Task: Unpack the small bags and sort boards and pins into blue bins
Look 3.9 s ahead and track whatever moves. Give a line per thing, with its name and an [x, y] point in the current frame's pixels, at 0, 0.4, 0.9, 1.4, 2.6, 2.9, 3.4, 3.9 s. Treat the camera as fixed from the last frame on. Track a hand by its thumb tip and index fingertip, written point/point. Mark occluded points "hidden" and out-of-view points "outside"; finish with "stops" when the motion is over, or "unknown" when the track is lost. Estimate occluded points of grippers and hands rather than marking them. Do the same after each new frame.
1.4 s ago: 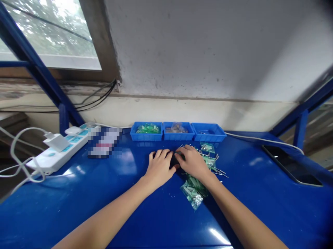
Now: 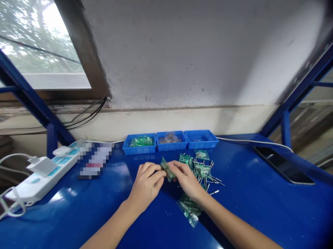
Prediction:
thin metal pin: hidden hidden hidden hidden [166, 168] [166, 170] [166, 167] [201, 137]
left hand: [162, 175]/[167, 177] [158, 165]/[162, 170] [160, 170]/[162, 172] [157, 162]/[160, 167] [162, 168]/[164, 170] [163, 165]/[163, 162] [161, 165]/[163, 170] [167, 160]/[170, 158]
right hand: [169, 164]/[167, 173] [172, 166]/[171, 162] [174, 162]/[170, 170] [172, 175]/[159, 169] [170, 171]/[167, 165] [171, 169]/[170, 172] [172, 168]/[170, 169] [201, 142]/[205, 136]

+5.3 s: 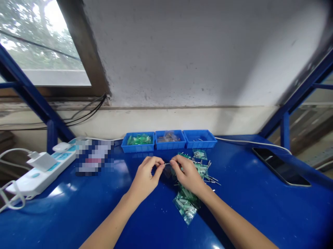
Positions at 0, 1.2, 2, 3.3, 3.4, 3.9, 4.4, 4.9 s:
large green bag of parts: [186, 207] [186, 207] [186, 207] [193, 189] [192, 191] [184, 204] stops
pile of metal pins and green bags: [200, 172] [200, 172] [200, 172] [187, 174] [182, 174] [171, 183] [171, 179] [171, 179]
small green bag of boards: hidden hidden hidden hidden hidden [157, 184] [159, 173] [157, 179]
left hand: [162, 165]/[163, 165] [158, 170]/[160, 166] [165, 163]/[168, 167] [183, 191]/[184, 169] [182, 189]/[182, 168] [155, 163]/[158, 160] [161, 172]/[165, 168] [159, 170]/[167, 163]
right hand: [172, 161]/[173, 167] [165, 178]/[166, 164] [173, 167]/[173, 165] [192, 165]/[190, 155] [185, 166]/[183, 155] [166, 172]/[166, 166] [174, 163]/[172, 164] [171, 167]/[169, 171]

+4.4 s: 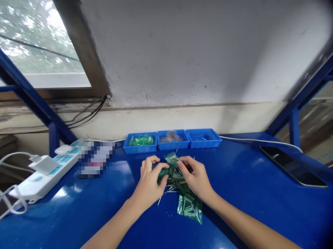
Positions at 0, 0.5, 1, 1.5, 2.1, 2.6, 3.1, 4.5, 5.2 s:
small green bag of boards: [172, 162] [172, 168] [168, 165] [175, 166] [170, 176] [165, 172] [167, 169] [168, 171] hidden
small green bag of boards: [163, 176] [161, 183] [158, 191] [158, 191] [158, 191] [158, 191] hidden hidden hidden
left hand: [165, 173]/[168, 169] [163, 172]/[171, 164] [162, 162]/[163, 167] [152, 160]/[151, 150] [157, 177]/[162, 184] [156, 164]/[162, 173] [164, 175]/[170, 175] [158, 174]/[164, 173] [162, 175]/[165, 172]
right hand: [178, 164]/[176, 165] [175, 168]/[173, 173] [179, 172]/[167, 166] [182, 164]/[179, 161] [173, 168]/[172, 176] [176, 179]/[169, 179] [177, 171]/[169, 171] [173, 169]/[171, 183] [174, 176]/[171, 175]

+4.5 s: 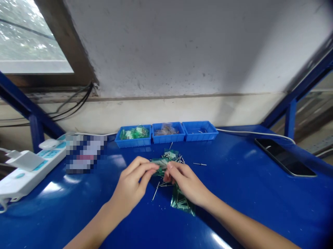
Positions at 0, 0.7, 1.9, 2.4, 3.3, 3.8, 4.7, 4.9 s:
small green bag of boards: hidden [161, 166] [159, 164] [162, 163] [164, 162] [158, 160] [126, 116] [141, 132]
left hand: [150, 169]/[157, 168] [155, 170]/[158, 167] [160, 164]/[158, 155] [153, 167]/[161, 168] [163, 177]/[166, 177] [155, 165]/[156, 164] [124, 129]/[125, 125] [141, 141]/[141, 134]
right hand: [166, 164]/[164, 177] [167, 170]/[164, 169] [176, 158]/[173, 158] [169, 163]/[169, 173] [167, 167]/[167, 174] [169, 173]/[160, 166] [169, 174]/[162, 166] [172, 165]/[168, 158]

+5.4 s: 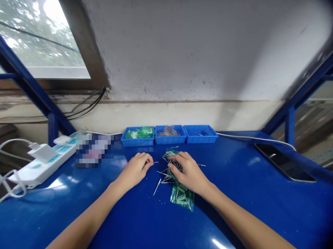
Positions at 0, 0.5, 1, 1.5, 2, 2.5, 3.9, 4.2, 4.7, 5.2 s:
thin metal pin: hidden hidden hidden [166, 166] [163, 168] [193, 129] hidden hidden hidden hidden
thin metal pin: hidden hidden hidden hidden hidden hidden hidden [163, 168] [164, 164] [198, 131]
left hand: [152, 162]/[152, 166] [162, 164]/[161, 164] [156, 137]/[153, 138] [161, 168]/[164, 168] [160, 165]/[158, 175] [160, 171]/[162, 169] [164, 167]/[165, 170] [159, 166]/[158, 171] [159, 163]/[160, 166] [148, 189]/[151, 185]
right hand: [170, 165]/[168, 160] [170, 166]/[168, 169] [173, 159]/[175, 168] [170, 161]/[173, 174] [166, 168]/[168, 175] [194, 138]/[195, 139] [199, 137]/[202, 137] [181, 155]/[180, 149] [168, 165]/[167, 167] [198, 138]/[198, 139]

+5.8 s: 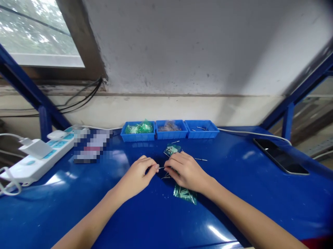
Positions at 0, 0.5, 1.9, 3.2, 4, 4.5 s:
left hand: [158, 165]/[157, 173] [158, 163]/[158, 168] [157, 160]/[152, 172] [159, 165]/[159, 171] [155, 163]/[159, 165] [157, 165]/[158, 171]
right hand: [167, 169]/[166, 167] [167, 167]/[167, 166] [164, 178]/[164, 172] [171, 167]/[170, 166] [169, 168]/[167, 167] [168, 171]/[166, 165]

